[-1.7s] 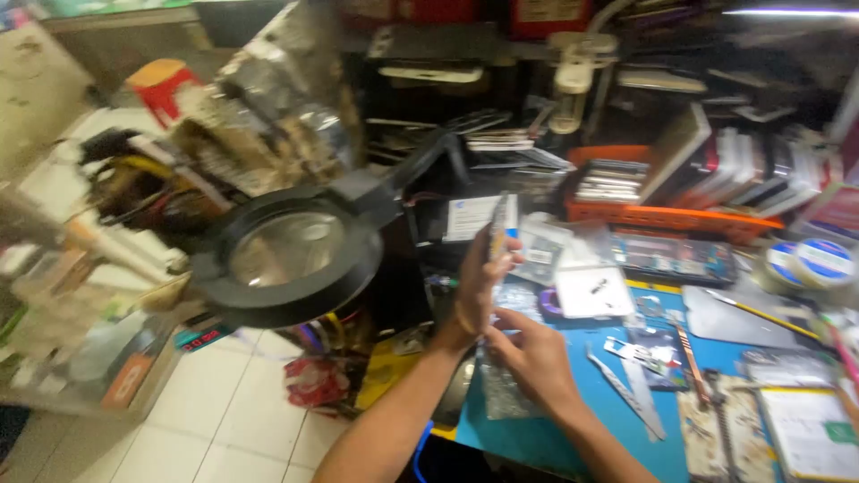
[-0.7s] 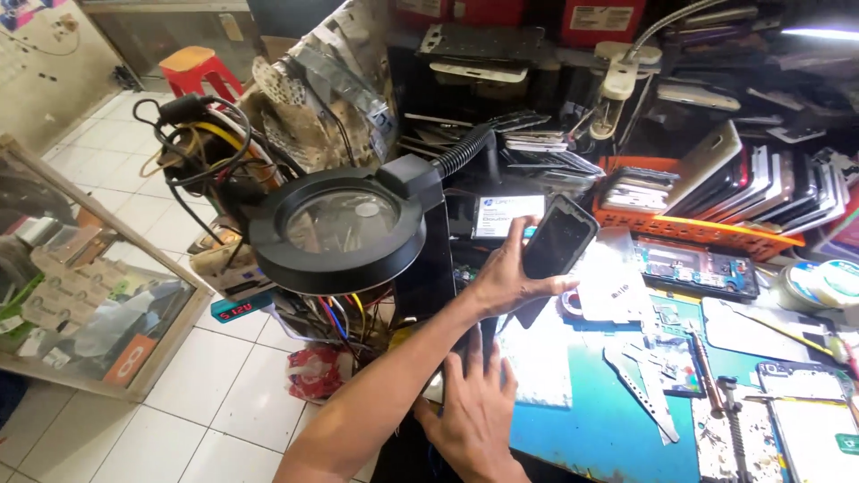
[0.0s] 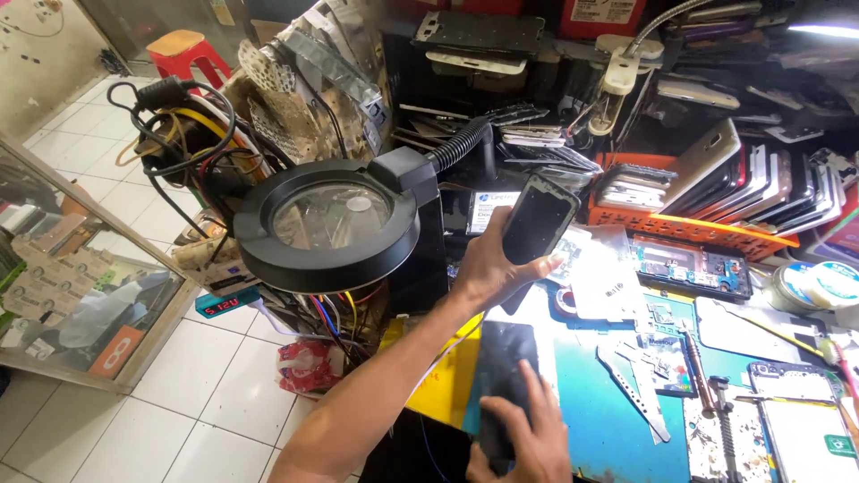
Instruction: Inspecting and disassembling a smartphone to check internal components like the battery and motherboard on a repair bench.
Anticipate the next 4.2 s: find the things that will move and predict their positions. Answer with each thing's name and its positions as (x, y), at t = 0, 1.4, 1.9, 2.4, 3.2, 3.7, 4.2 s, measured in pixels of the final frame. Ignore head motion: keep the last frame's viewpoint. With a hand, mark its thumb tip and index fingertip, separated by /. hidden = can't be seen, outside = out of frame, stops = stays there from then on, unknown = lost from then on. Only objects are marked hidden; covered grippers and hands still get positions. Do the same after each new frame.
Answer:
opened smartphone with exposed battery: (533, 235) (491, 351) (536, 327) (595, 297) (576, 316) (583, 325) (567, 311)
black phone screen panel: (509, 382) (514, 317) stops
white charging cable: (446, 352) (447, 437) (686, 413) (770, 319) (701, 296) (708, 300) (762, 291)
left hand: (556, 260)/(523, 218) (490, 364)/(525, 311) (532, 295)/(599, 304) (627, 263)/(657, 294) (594, 287)/(597, 302) (604, 298)/(622, 308) (601, 283)/(618, 294)
right hand: (479, 453)/(483, 403) (523, 425)/(521, 427) (631, 360)/(618, 346) (679, 271)/(667, 267) (630, 289)/(627, 281) (638, 295)/(634, 294) (672, 280)/(662, 275)

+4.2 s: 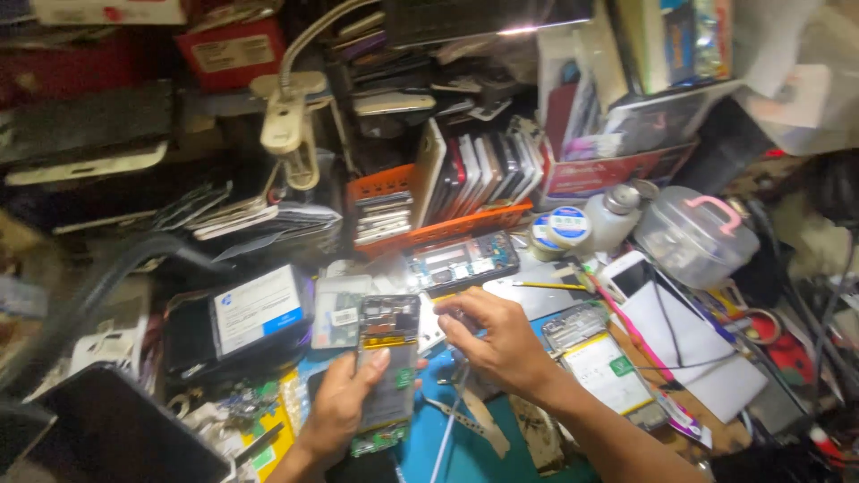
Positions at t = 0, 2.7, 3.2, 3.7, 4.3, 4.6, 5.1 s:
opened smartphone with exposed battery: (385, 372) (370, 409) (374, 398) (412, 403) (419, 418) stops
white charging cable: (450, 423) (459, 400) stops

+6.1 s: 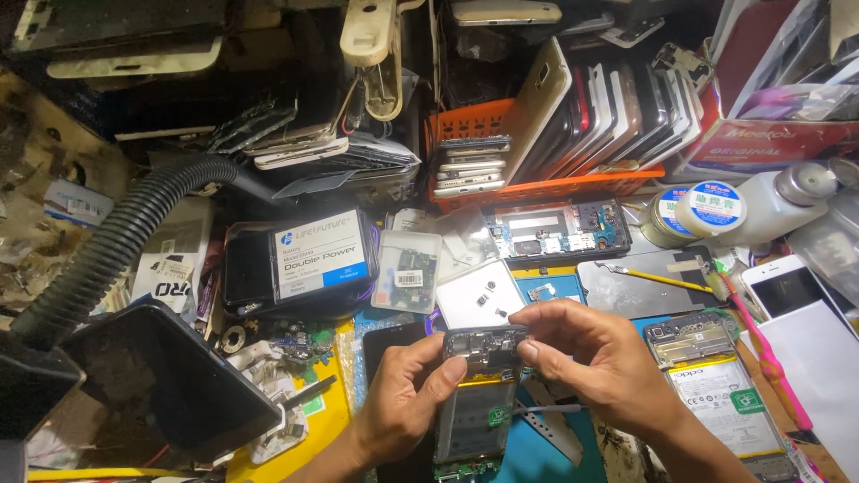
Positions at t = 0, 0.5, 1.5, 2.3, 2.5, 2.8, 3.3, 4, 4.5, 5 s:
opened smartphone with exposed battery: (478, 409) (483, 413) (476, 395) (479, 399) (480, 400) (482, 399) (483, 408) (465, 394) (434, 352) (449, 376)
left hand: (460, 362)/(486, 350) (452, 355)/(486, 367) (469, 372)/(485, 380) (470, 373)/(488, 380) (471, 374)/(485, 384) (469, 374)/(480, 382) (477, 387)/(493, 392) (460, 374)/(460, 388) (429, 320)/(438, 325) (452, 346)/(451, 343)
right hand: (524, 351)/(511, 328) (525, 345)/(513, 340) (509, 357)/(505, 346) (506, 363)/(502, 355) (504, 364)/(501, 359) (505, 363)/(501, 358) (517, 343)/(512, 334) (542, 314)/(528, 299) (510, 307)/(501, 282) (496, 290)/(501, 273)

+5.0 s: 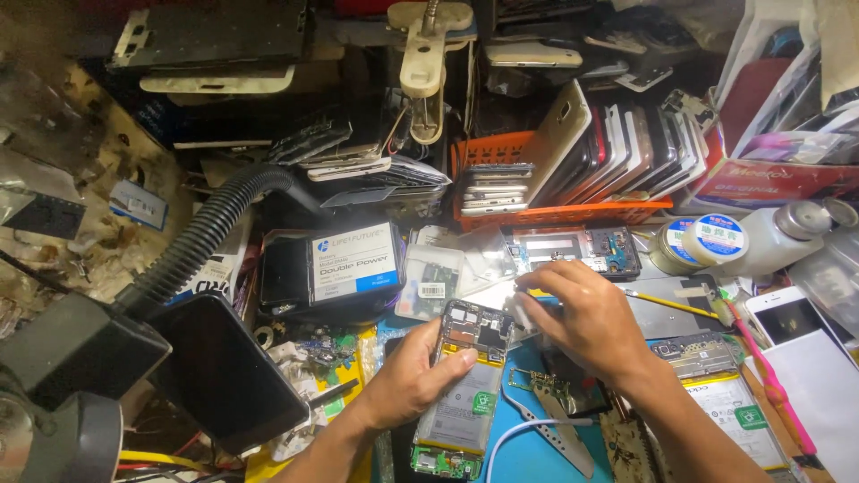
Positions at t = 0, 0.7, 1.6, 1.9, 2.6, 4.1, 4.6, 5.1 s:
opened smartphone with exposed battery: (460, 389) (476, 406) (473, 413) (477, 411) (469, 384) (432, 298) (433, 307) (438, 311)
left hand: (475, 352)/(473, 351) (494, 371)/(507, 347) (494, 379)/(510, 354) (495, 379)/(512, 357) (407, 296)/(491, 333) (459, 366)/(443, 323) (467, 370)/(458, 325) (471, 370)/(465, 321)
right hand: (515, 304)/(520, 288) (533, 310)/(535, 292) (485, 351)/(486, 329) (504, 335)/(493, 323) (528, 306)/(512, 299) (523, 315)/(505, 309) stops

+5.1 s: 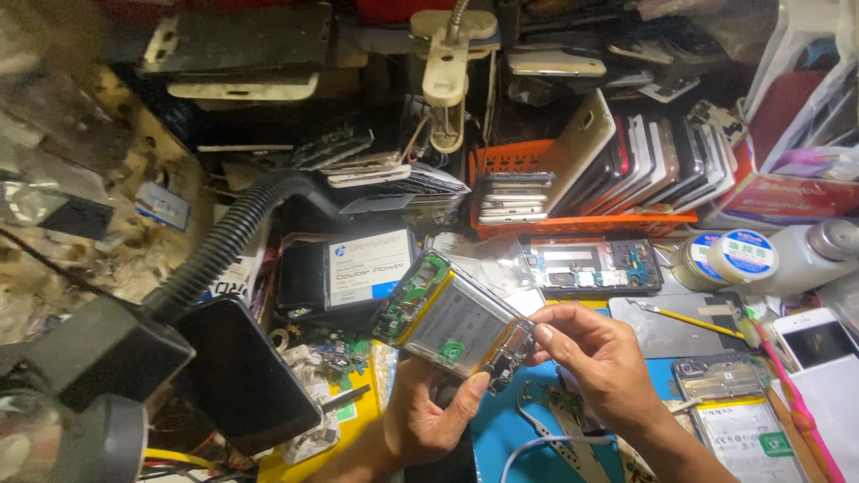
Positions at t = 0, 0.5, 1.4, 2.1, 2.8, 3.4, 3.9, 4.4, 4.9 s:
opened smartphone with exposed battery: (454, 322) (450, 306) (516, 415) (460, 370) (486, 405) (490, 409) stops
left hand: (486, 384)/(481, 334) (473, 370)/(455, 305) (502, 382)/(528, 371) (460, 331)/(466, 312) (500, 365)/(507, 339) (502, 368)/(511, 339) (508, 375)/(514, 349) (507, 377)/(510, 355) (508, 381)/(508, 358)
right hand: (539, 332)/(525, 328) (546, 331)/(531, 312) (545, 321)/(526, 317) (526, 340)/(521, 315) (518, 344)/(520, 326) (519, 341)/(516, 328) (509, 355)/(515, 339) stops

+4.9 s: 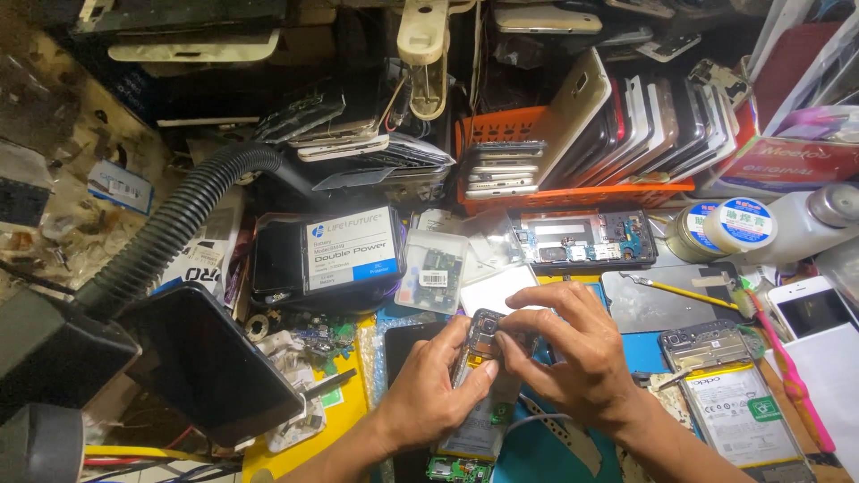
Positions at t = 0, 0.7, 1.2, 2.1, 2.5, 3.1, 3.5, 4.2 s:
opened smartphone with exposed battery: (479, 398) (479, 396) (475, 396) (473, 397) (471, 396) (432, 358) (432, 384) (437, 398)
left hand: (496, 364)/(497, 340) (497, 362)/(497, 336) (491, 353)/(497, 340) (492, 357)/(498, 333) (485, 350)/(500, 326) (500, 390)/(452, 272) (496, 415)/(458, 313) (501, 434)/(466, 321)
right hand: (498, 340)/(507, 326) (497, 338)/(506, 328) (513, 327)/(504, 305) (506, 333)/(497, 324) (509, 330)/(502, 317) (519, 318)/(515, 297) (506, 338)/(501, 317) (505, 353)/(505, 330)

